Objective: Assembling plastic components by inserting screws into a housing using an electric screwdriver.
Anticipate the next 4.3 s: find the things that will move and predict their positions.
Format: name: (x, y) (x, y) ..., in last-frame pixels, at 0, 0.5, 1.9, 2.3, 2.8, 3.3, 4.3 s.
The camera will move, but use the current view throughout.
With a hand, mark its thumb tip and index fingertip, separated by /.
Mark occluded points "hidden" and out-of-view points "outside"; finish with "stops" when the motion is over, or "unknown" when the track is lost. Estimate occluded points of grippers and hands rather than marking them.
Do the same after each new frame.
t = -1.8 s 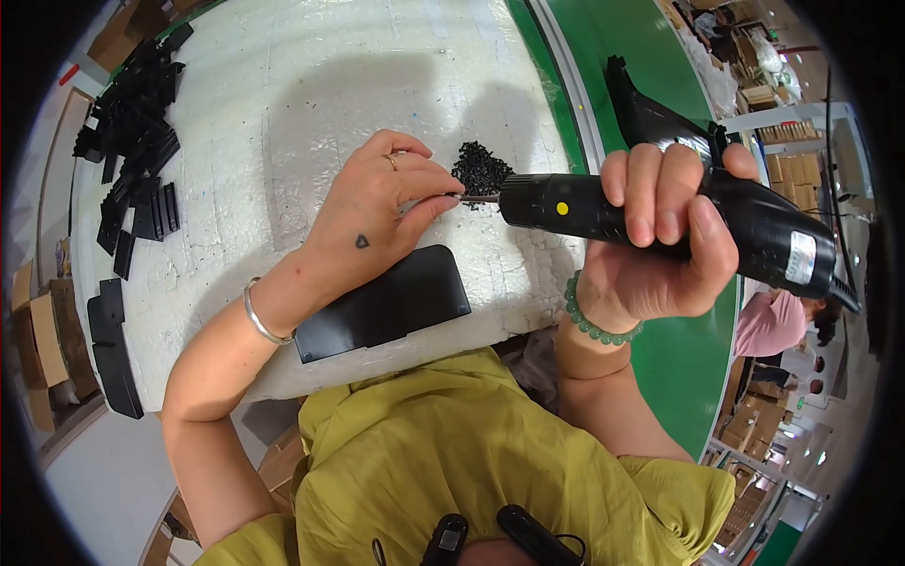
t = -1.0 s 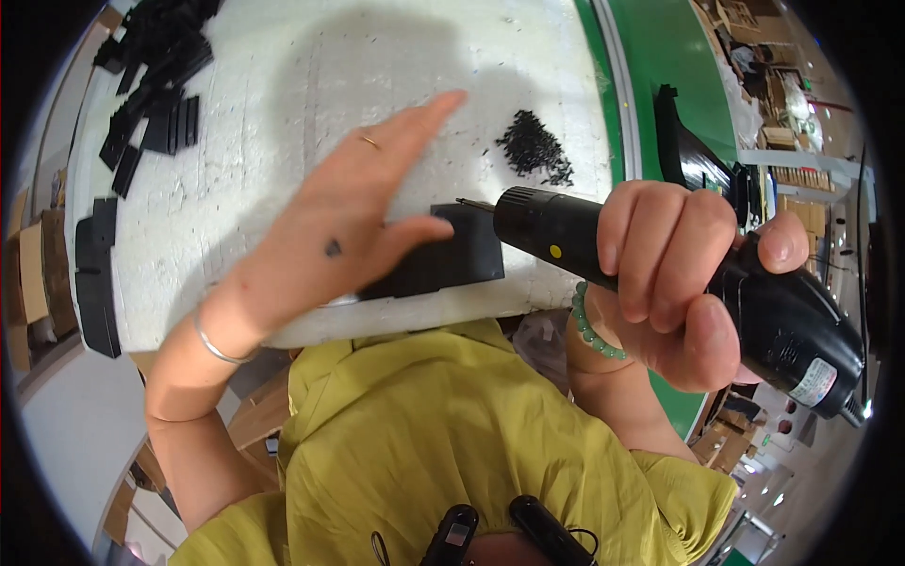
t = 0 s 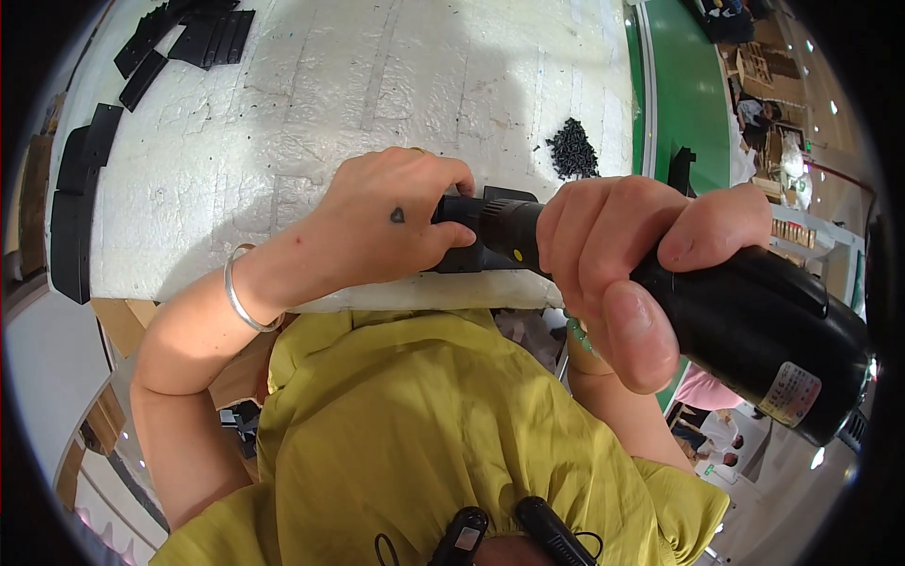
black electric screwdriver: (672, 286) (734, 192) (756, 347) (694, 346) (635, 388) (618, 400) (688, 294)
black plastic housing: (455, 233) (462, 232) (484, 252) (484, 252) (463, 237) (460, 237) (572, 312)
left hand: (464, 228)/(458, 197) (449, 239)/(451, 194) (519, 238)/(544, 205) (456, 187)/(477, 138) (466, 243)/(455, 193) (467, 240)/(459, 193) (351, 159)/(427, 218)
right hand: (600, 297)/(695, 237) (744, 179)/(771, 140) (738, 370)/(792, 336) (681, 383)/(759, 330) (591, 431)/(678, 388) (553, 440)/(641, 399) (586, 337)/(631, 214)

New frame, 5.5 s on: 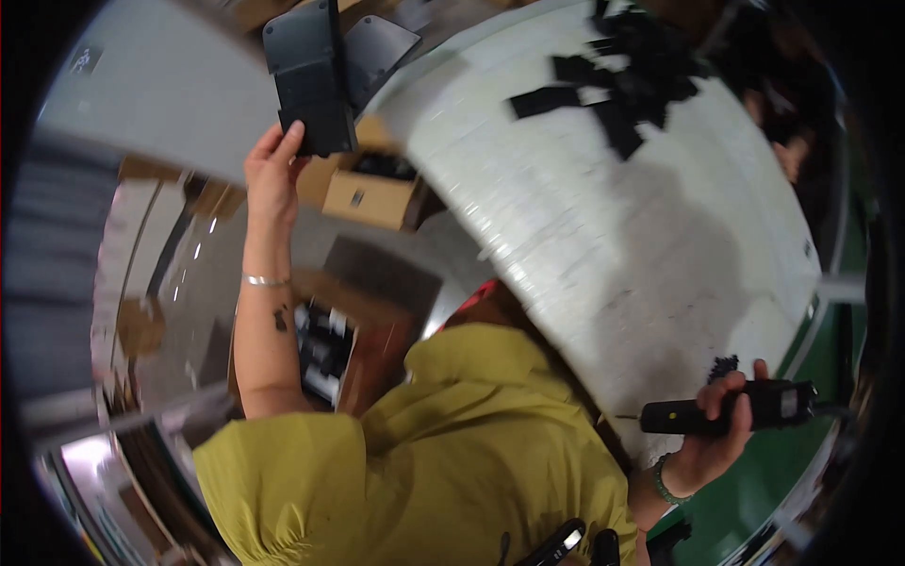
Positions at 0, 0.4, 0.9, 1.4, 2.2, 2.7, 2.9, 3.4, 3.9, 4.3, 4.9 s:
black electric screwdriver: (728, 409) (743, 389) (733, 427) (743, 425) (749, 409) (746, 406) (745, 408) (743, 407) (756, 423) (739, 452) (790, 392)
black plastic housing: hidden hidden hidden hidden hidden hidden hidden (813, 279) (813, 279) (811, 283) (803, 342)
thin metal pin: hidden hidden hidden hidden hidden hidden hidden (817, 272) (817, 272) (814, 291) (800, 340)
thin metal pin: hidden hidden hidden hidden hidden hidden hidden (818, 278) (818, 278) (817, 295) (810, 337)
bunch of small black plastic plates: (594, 102) (594, 102) (612, 101) (595, 116) (600, 135) stops
left hand: (301, 127)/(306, 121) (230, 345)/(231, 352) (594, 93)/(594, 76) (641, 157)/(648, 113) (673, 68)/(666, 63) (644, 76)/(643, 51) (642, 71)/(634, 47) (578, 60)/(572, 41) (672, 150)/(673, 135) (790, 257)/(803, 269) (753, 319)/(782, 328)
right hand: (744, 400)/(759, 358) (749, 385)/(764, 345) (736, 414)/(751, 389) (750, 411)/(762, 390) (750, 394)/(762, 370) (750, 393)/(761, 369) (750, 394)/(759, 369) (752, 397)/(759, 370) (761, 411)/(769, 384) (755, 433)/(759, 425) (761, 395)/(773, 380)

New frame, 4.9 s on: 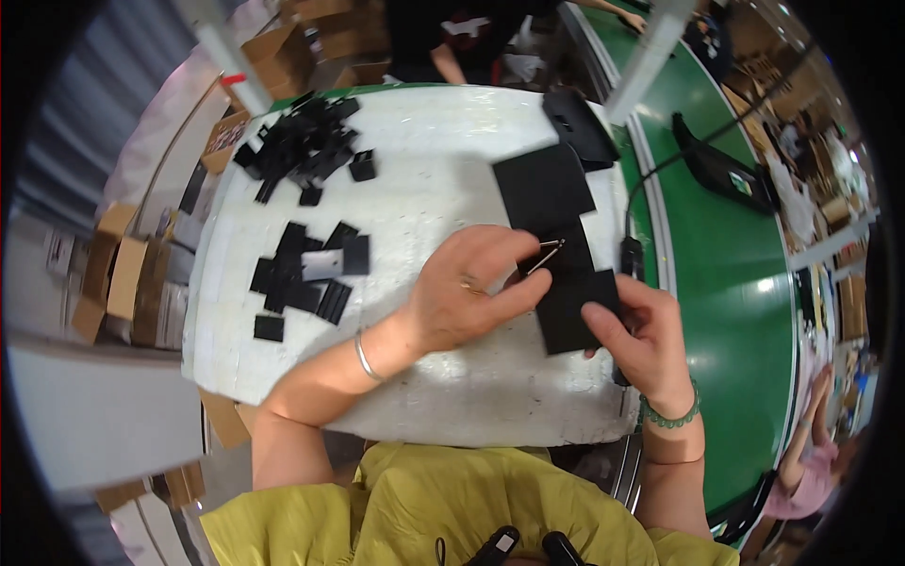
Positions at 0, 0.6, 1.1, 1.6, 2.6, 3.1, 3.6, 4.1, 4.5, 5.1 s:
black plastic housing: (557, 248) (299, 303) (325, 288) (394, 279) (416, 282) (432, 280) (434, 285) (436, 286) (430, 292) (422, 294)
black plastic slotted bracket: (363, 166) (363, 166) (373, 228) (422, 274) (443, 281) (459, 272) (459, 278) (460, 277) (445, 289) (439, 287)
thin metal pin: (544, 256) (305, 335) (334, 332) (394, 345) (413, 305) (440, 277) (442, 282) (449, 276) (425, 291) (424, 280)
thin metal pin: (547, 245) hidden hidden hidden (421, 348) (428, 347) (431, 358) (437, 349) (441, 342) (447, 300)
left hand: (507, 278)/(526, 262) (289, 312)/(317, 269) (332, 298)/(347, 254) (400, 315)/(405, 240) (406, 306)/(410, 295) (432, 286)/(432, 282) (434, 290)/(432, 286) (432, 291)/(444, 278) (432, 329)/(438, 319) (430, 305)/(433, 301)
right hand: (583, 319)/(581, 295) (365, 152)/(386, 176) (385, 209)/(385, 217) (421, 281)/(425, 250) (464, 289)/(465, 252) (472, 293)/(477, 254) (474, 302)/(479, 261) (475, 299)/(477, 261) (467, 306)/(475, 257) (455, 326)/(462, 258)

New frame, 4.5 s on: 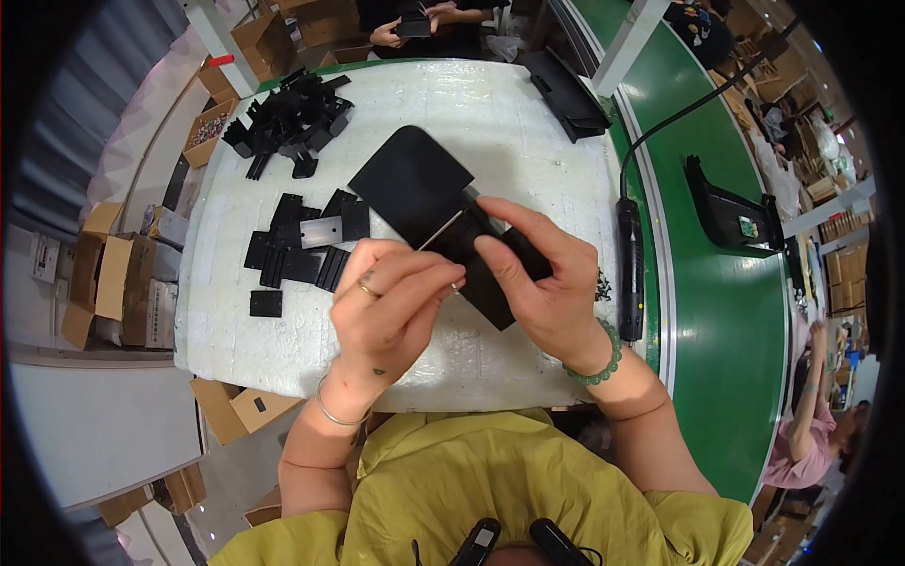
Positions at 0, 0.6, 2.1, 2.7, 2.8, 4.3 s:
black electric screwdriver: (631, 269) (631, 269) (708, 302) (692, 280) (692, 280) (701, 334)
black plastic housing: (450, 226) (440, 228) (475, 336) (488, 333) stops
black plastic slotted bracket: (460, 231) (454, 228) (468, 340) (489, 332) stops
thin metal pin: (441, 231) (440, 219) (476, 339) (498, 333) stops
thin metal pin: (458, 284) (465, 237) (456, 349) (479, 336) stops
left hand: (444, 277)/(453, 262) (443, 250)/(448, 241) (458, 375)/(472, 305) (479, 365)/(499, 290) (483, 359)/(501, 288) (571, 305)/(569, 301)
right hand: (481, 249)/(489, 198) (469, 272)/(477, 197) (723, 273)/(726, 228) (673, 259)/(690, 237) (673, 259)/(690, 237) (725, 361)/(763, 313)

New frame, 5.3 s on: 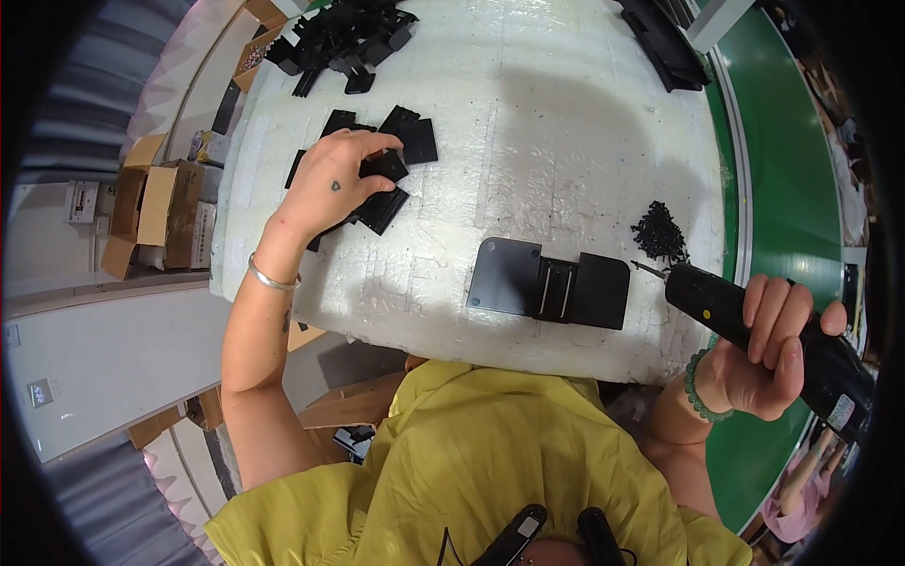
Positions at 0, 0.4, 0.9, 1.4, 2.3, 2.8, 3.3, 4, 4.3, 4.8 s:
black electric screwdriver: (771, 337) (748, 321) (719, 322) (670, 325) (617, 342) (757, 289) (754, 290) (752, 373) (709, 356) (615, 366)
black plastic housing: (552, 284) (552, 284) (552, 284) (550, 290) (554, 294) (538, 270) (538, 272) (498, 263) (498, 263) (531, 270)
small black cover plate: (385, 166) (522, 264) (547, 282) (546, 293) (552, 297) (529, 272) hidden hidden hidden (536, 271)
left hand: (387, 179)/(392, 148) (499, 251)/(514, 225) (539, 281)/(553, 253) (540, 283)/(548, 255) (560, 285)/(556, 261) (532, 262)/(542, 224) (595, 289)/(612, 260) (617, 306)/(618, 295) (576, 284)/(603, 231) (534, 280)/(534, 234)

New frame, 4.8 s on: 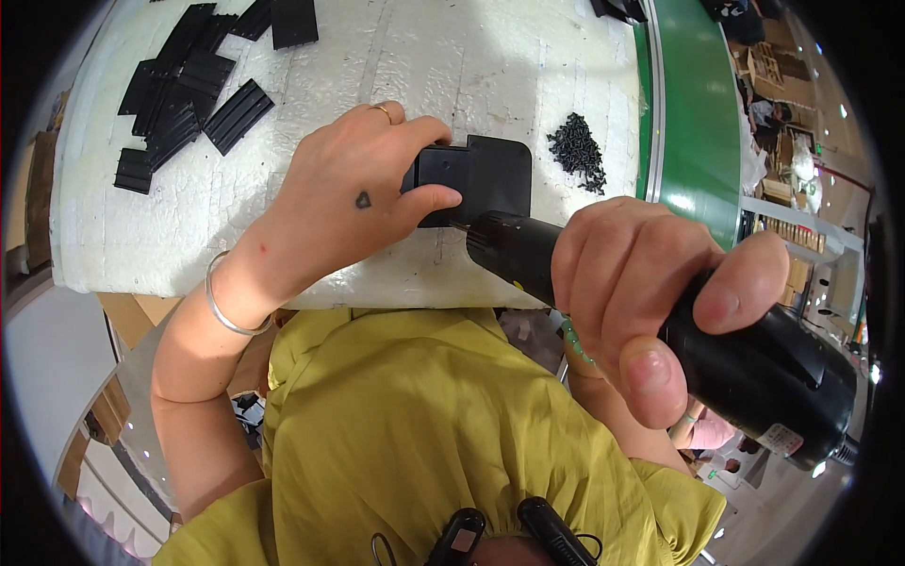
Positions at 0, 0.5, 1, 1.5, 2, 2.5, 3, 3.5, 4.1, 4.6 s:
black electric screwdriver: (665, 318) (631, 335) (600, 351) (604, 338) (728, 259) (706, 300) (661, 204) (637, 254) (730, 278) (711, 174)
black plastic housing: (445, 181) (441, 182) (443, 186) (444, 178) (474, 84) (587, 257) (98, 117) (75, 183) stops
black plastic housing: hidden hidden hidden hidden outside outside outside outside (491, 28) (486, 233)
small black cover plate: (443, 184) (446, 183) (449, 183) (450, 176) (440, 100) (580, 290) (102, 131) hidden hidden hidden
left hand: (439, 195)/(441, 137) (449, 193)/(442, 143) (453, 191)/(443, 145) (456, 186)/(449, 136) (436, 110)/(441, 61) (253, 88)/(366, 168) (88, 180)/(93, 161) outside (420, 64)/outside (457, 245)/(502, 166)
right hand: (613, 380)/(728, 313) (583, 426)/(708, 367) (516, 418)/(643, 361) (509, 399)/(630, 337) (654, 265)/(715, 145) (595, 323)/(661, 200) (611, 189)/(629, 114) (531, 229)/(598, 177) (710, 267)/(744, 232) (696, 141)/(715, 124)

